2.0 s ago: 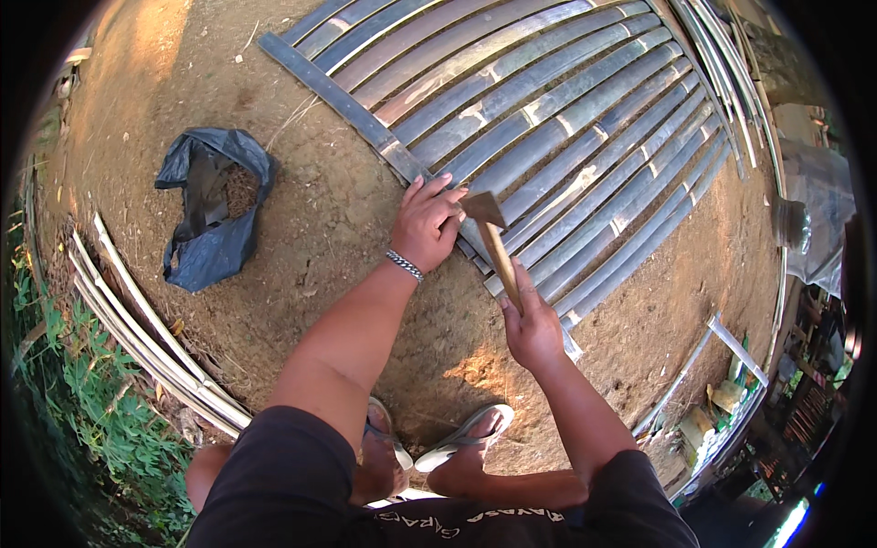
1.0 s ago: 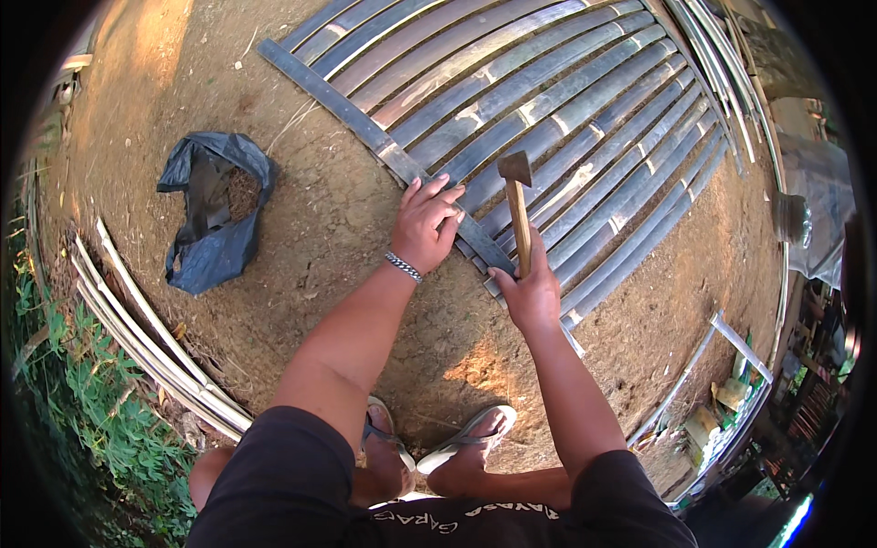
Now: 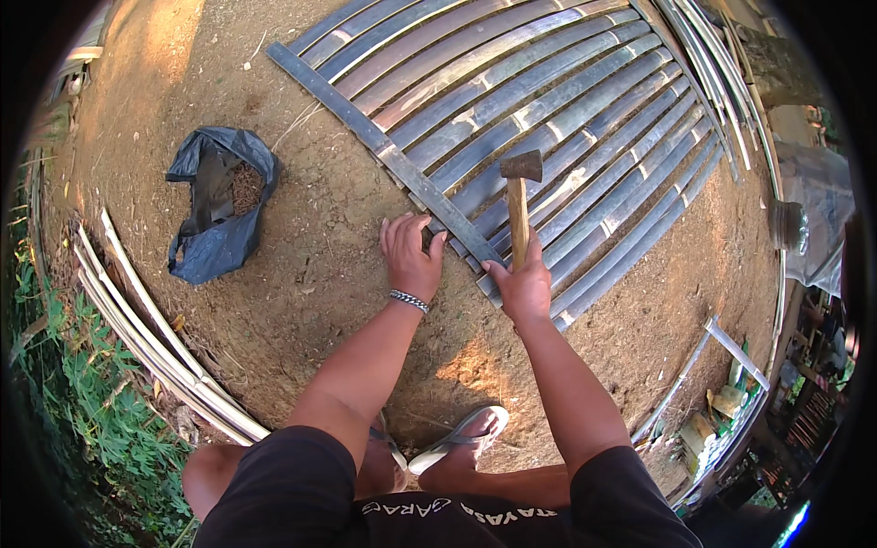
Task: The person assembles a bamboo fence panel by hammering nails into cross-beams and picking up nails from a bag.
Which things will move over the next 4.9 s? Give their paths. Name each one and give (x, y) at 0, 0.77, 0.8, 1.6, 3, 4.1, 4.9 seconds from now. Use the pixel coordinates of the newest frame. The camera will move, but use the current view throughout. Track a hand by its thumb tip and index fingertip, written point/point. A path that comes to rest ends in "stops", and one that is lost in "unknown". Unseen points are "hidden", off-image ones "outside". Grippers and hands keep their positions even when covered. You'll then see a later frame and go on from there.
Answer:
wooden-handled hatchet hammer: (518, 207) (517, 214) (515, 215) (484, 259) (485, 260) (482, 256) (515, 283)
left hand: (443, 235)/(427, 219) (437, 141)/(433, 121) (437, 142)/(434, 122) (436, 150)/(440, 129) stops
right hand: (487, 267)/(529, 229) (484, 274)/(528, 234) (485, 275)/(528, 234) (497, 314)/(506, 270) (495, 313)/(503, 274) (487, 309)/(498, 278) (489, 305)/(500, 285)

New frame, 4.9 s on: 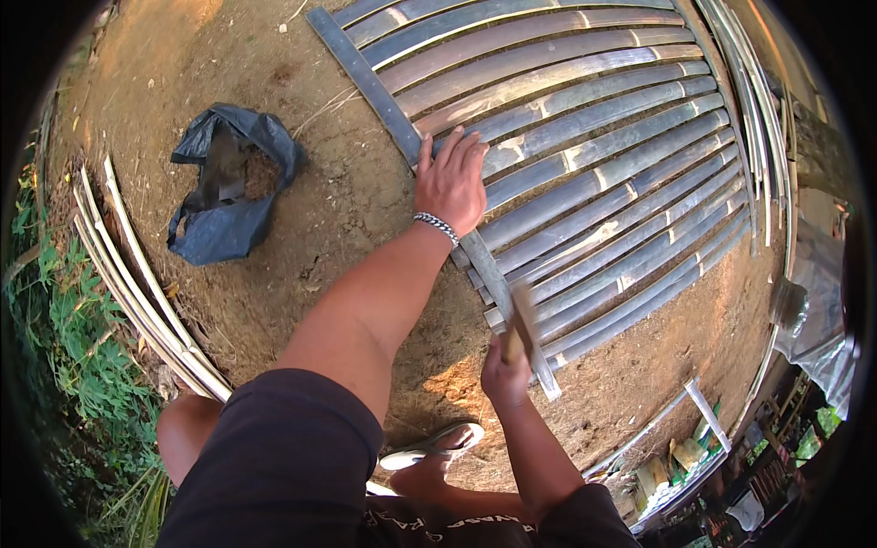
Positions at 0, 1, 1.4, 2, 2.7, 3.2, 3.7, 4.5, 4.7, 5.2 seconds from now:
wooden-handled hatchet hammer: (519, 322) (531, 288) (583, 291) (599, 312) (594, 305) (583, 297) (566, 279) (565, 282) (560, 279) (556, 282)
small metal nail: hidden hidden hidden hidden hidden hidden (253, 180) (235, 179) (231, 178) (516, 238)
left hand: (469, 172)/(482, 149) (465, 170)/(475, 148) (442, 162)/(440, 136) (475, 282)/(461, 260) (471, 277)/(458, 258) (470, 284)/(454, 268) (255, 176)/(250, 175) (258, 157)/(259, 157) (239, 170)/(238, 172) (517, 232)/(517, 232)
right hand: (490, 339)/(505, 320) (503, 335)/(515, 324) (536, 320)/(545, 316) (550, 330)/(563, 331) (546, 329)/(561, 331) (533, 326)/(558, 326) (519, 319)/(553, 313) (517, 320)/(554, 312) (513, 320)/(549, 312) (508, 324)/(541, 320)

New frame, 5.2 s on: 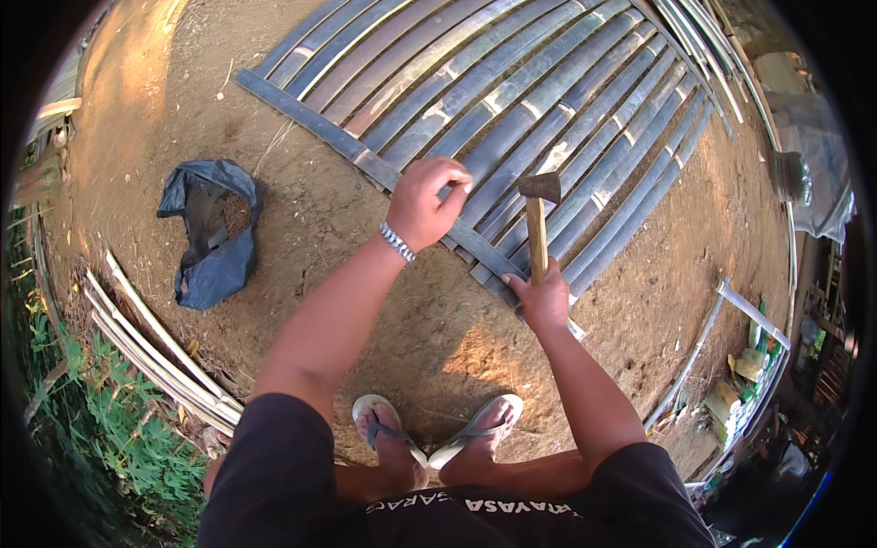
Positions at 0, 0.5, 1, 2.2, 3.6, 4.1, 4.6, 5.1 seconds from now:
wooden-handled hatchet hammer: (537, 225) (543, 234) (543, 235) (542, 230) (545, 229) (601, 274) (599, 263) (590, 259)
wide blue-grey bamboo slat: (532, 110) (532, 110) (532, 110) (532, 110) (532, 110) (532, 110) (533, 113) (553, 131)
small metal nail: (465, 186) (465, 211) (461, 237) (455, 229) (459, 230) (460, 226) hidden hidden
left hand: (464, 182)/(463, 180) (462, 210)/(459, 207) (457, 240)/(452, 237) (454, 226)/(448, 226) (455, 229)/(454, 230) (460, 224)/(454, 225) (447, 212)/(445, 222) (421, 200)/(422, 206)
right hand: (504, 280)/(538, 268) (510, 282)/(538, 279) (511, 280)/(537, 279) (511, 276)/(537, 271) (519, 271)/(536, 275) (567, 299)/(591, 303) (562, 282)/(574, 287) (554, 279)/(570, 282)

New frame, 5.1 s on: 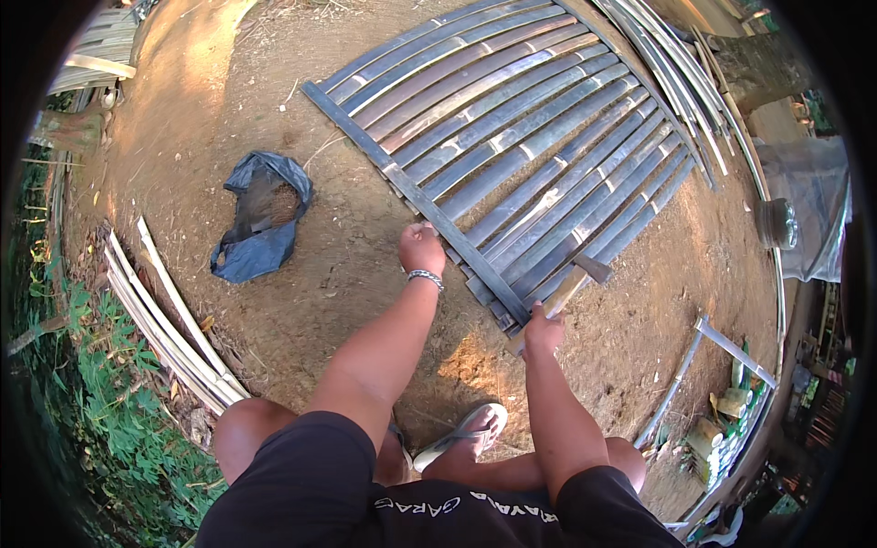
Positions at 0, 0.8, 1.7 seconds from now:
wide blue-grey bamboo slat: (543, 175) (542, 166) (521, 153)
left hand: (428, 222)/(427, 228) (412, 218)/(413, 226) (420, 238)/(417, 244)
right hand: (536, 303)/(550, 309) (525, 298)/(535, 305) (524, 316)/(544, 314)

